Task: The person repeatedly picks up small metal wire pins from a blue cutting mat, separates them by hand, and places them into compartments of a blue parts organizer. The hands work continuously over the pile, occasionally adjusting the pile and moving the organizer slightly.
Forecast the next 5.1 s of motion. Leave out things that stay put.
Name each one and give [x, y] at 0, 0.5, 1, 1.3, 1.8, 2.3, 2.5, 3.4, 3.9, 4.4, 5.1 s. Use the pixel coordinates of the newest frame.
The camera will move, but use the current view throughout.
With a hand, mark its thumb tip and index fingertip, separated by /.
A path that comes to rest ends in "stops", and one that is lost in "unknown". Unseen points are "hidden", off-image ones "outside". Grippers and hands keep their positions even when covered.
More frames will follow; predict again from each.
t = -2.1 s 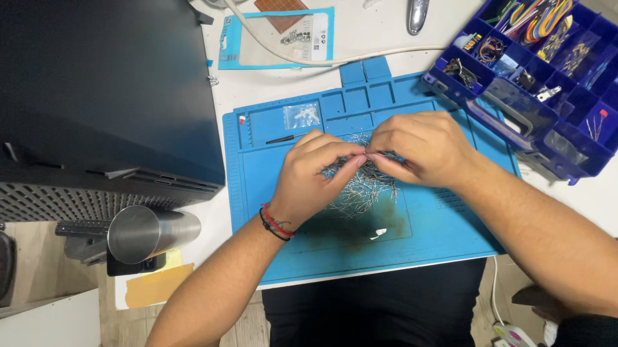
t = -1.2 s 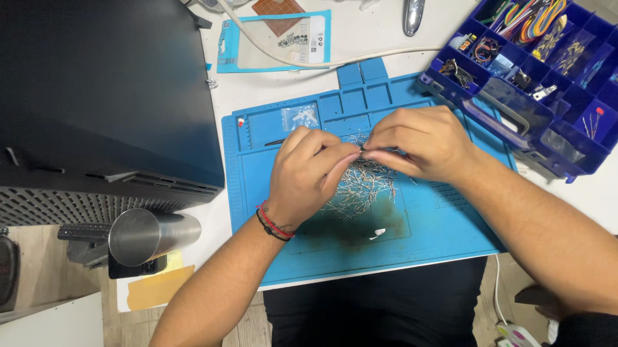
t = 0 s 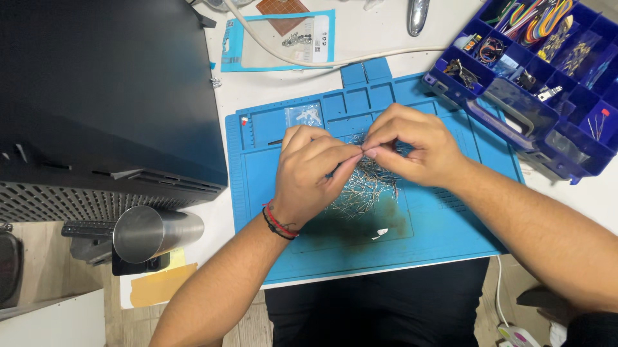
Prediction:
left hand: [358, 153]/[362, 151] [359, 153]/[361, 152] [359, 153]/[365, 149] [356, 152]/[364, 148] [358, 153]/[363, 147] [358, 152]/[358, 144] [358, 148]/[364, 140] [341, 141]/[352, 126] [344, 145]/[355, 138] [301, 141]/[314, 110] [279, 179]/[278, 192]
right hand: [366, 147]/[364, 150] [366, 146]/[366, 149] [366, 147]/[365, 150] [366, 144]/[364, 145] [369, 140]/[367, 141] [368, 149]/[362, 120] [358, 158]/[357, 116] [561, 2]/outside [546, 58]/[571, 32] [462, 60]/[557, 20] [401, 142]/[409, 120]

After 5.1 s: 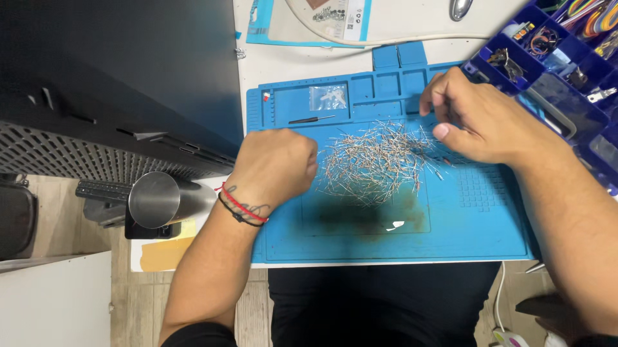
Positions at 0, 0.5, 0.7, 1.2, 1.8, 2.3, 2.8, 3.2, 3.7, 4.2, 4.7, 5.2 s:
small resistor: hidden hidden hidden [392, 148] [387, 152] [402, 145] [394, 148] [396, 147] [395, 140] [420, 121] hidden hidden
left hand: [299, 158]/[297, 171] [315, 168]/[312, 167] [324, 155]/[318, 155] [384, 147]/[386, 151] [385, 150]/[383, 151] [375, 140]/[373, 145] [387, 147]/[389, 145] [389, 147]/[396, 143] [386, 142]/[387, 138] [384, 139]/[386, 137] [384, 138]/[380, 141] [380, 136]/[373, 137]
right hand: [435, 130]/[443, 108] [420, 131]/[427, 114] [410, 139]/[407, 117] [395, 144]/[400, 145] [392, 149]/[397, 150] [406, 140]/[410, 141] [396, 142]/[401, 145] [396, 140]/[403, 146] [404, 134]/[403, 137] [432, 114]/[428, 118] outside outside

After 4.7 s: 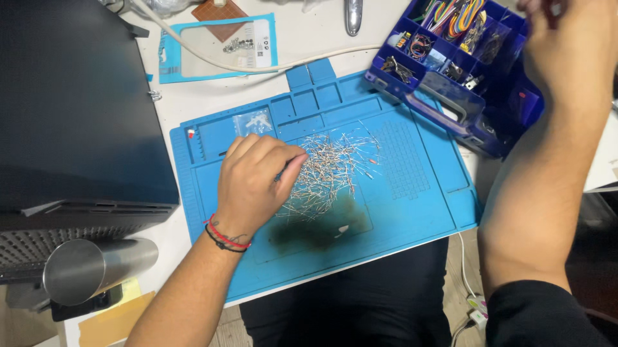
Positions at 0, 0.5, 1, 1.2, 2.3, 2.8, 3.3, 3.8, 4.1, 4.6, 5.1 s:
left hand: [303, 154]/[300, 158] [300, 153]/[293, 155] [262, 144]/[257, 138] [282, 158]/[279, 154] [302, 153]/[303, 147] [297, 152]/[301, 148] [298, 153]/[297, 153] stops
right hand: [539, 2]/[528, 7] outside/[554, 18] [347, 96]/[351, 88] [318, 129]/[321, 125] [310, 146]/[311, 148] [310, 146]/[310, 148] [310, 145]/[313, 146] [312, 148]/[312, 151] [311, 148]/[313, 151] [320, 142]/[319, 145] [313, 146]/[312, 140]

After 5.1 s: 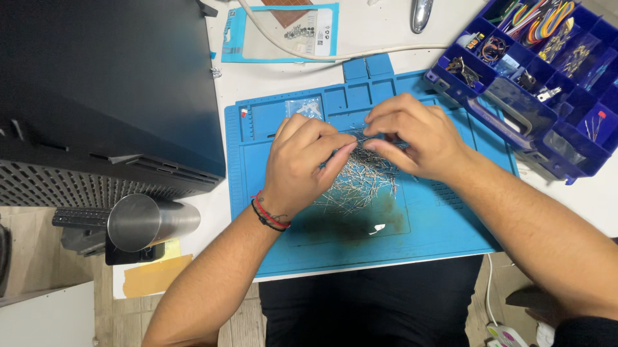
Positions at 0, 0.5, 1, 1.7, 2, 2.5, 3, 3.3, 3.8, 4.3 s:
small resistor: [360, 142] [364, 142] [365, 144] [360, 143] [359, 141] [358, 140] [398, 114] hidden hidden hidden
left hand: [350, 144]/[352, 143] [353, 147]/[359, 145] [355, 149]/[361, 148] [356, 144]/[358, 139] [355, 144]/[354, 136] [346, 137]/[352, 133] [323, 120]/[330, 117] [334, 126]/[339, 125] [342, 129]/[345, 129] [345, 134]/[351, 131]
right hand: [366, 137]/[367, 131] [367, 141]/[368, 137] [367, 139]/[371, 140] [361, 150]/[364, 127] [356, 154]/[362, 131] [368, 142]/[374, 145] [397, 112]/[409, 116] [544, 29]/[565, 32] [616, 61]/outside outside/[604, 66]

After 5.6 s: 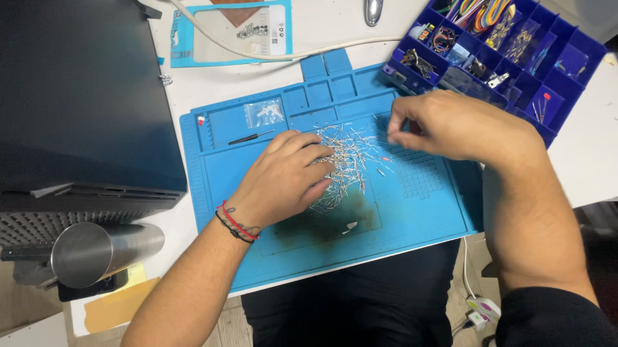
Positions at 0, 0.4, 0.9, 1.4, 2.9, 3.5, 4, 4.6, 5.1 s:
left hand: [328, 179]/[330, 169] [333, 175]/[330, 167] [332, 174]/[331, 166] [333, 179]/[332, 169] [337, 186]/[345, 174] [344, 195]/[338, 187] [330, 174]/[332, 163] [331, 173]/[333, 164] [311, 152]/[311, 139]
right hand: [393, 139]/[397, 140] [390, 166]/[388, 159] [389, 169]/[390, 162] [379, 166]/[389, 155] [381, 182]/[389, 172] [375, 196]/[369, 192] [372, 183]/[371, 187] [407, 130]/[394, 127] [399, 132]/[394, 132]

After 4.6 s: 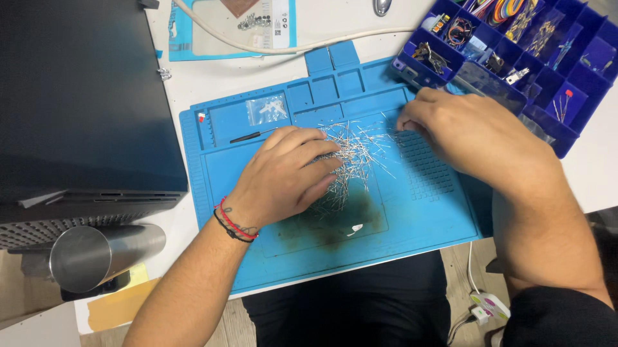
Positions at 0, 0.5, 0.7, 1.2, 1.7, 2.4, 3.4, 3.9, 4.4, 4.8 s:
pile of wire-lead resistors: [341, 163] [341, 163] [341, 163] [341, 163] [341, 163] [303, 174] [300, 175] [307, 173] [321, 178] [321, 178]
left hand: [336, 175]/[338, 165] [315, 153]/[315, 139] [313, 149]/[313, 137] [320, 161]/[321, 147] [292, 159]/[308, 142] [299, 164]/[290, 154] [272, 204]/[275, 209] [286, 191]/[284, 200] [315, 158]/[320, 155] [321, 158]/[324, 156]
right hand: [417, 128]/[403, 125] [408, 130]/[403, 130] [419, 120]/[407, 114] [607, 51]/[611, 46] outside/[561, 10] [341, 208]/[338, 192] [329, 175]/[333, 171] [330, 173]/[326, 166] [331, 153]/[329, 152] [329, 150]/[332, 151]

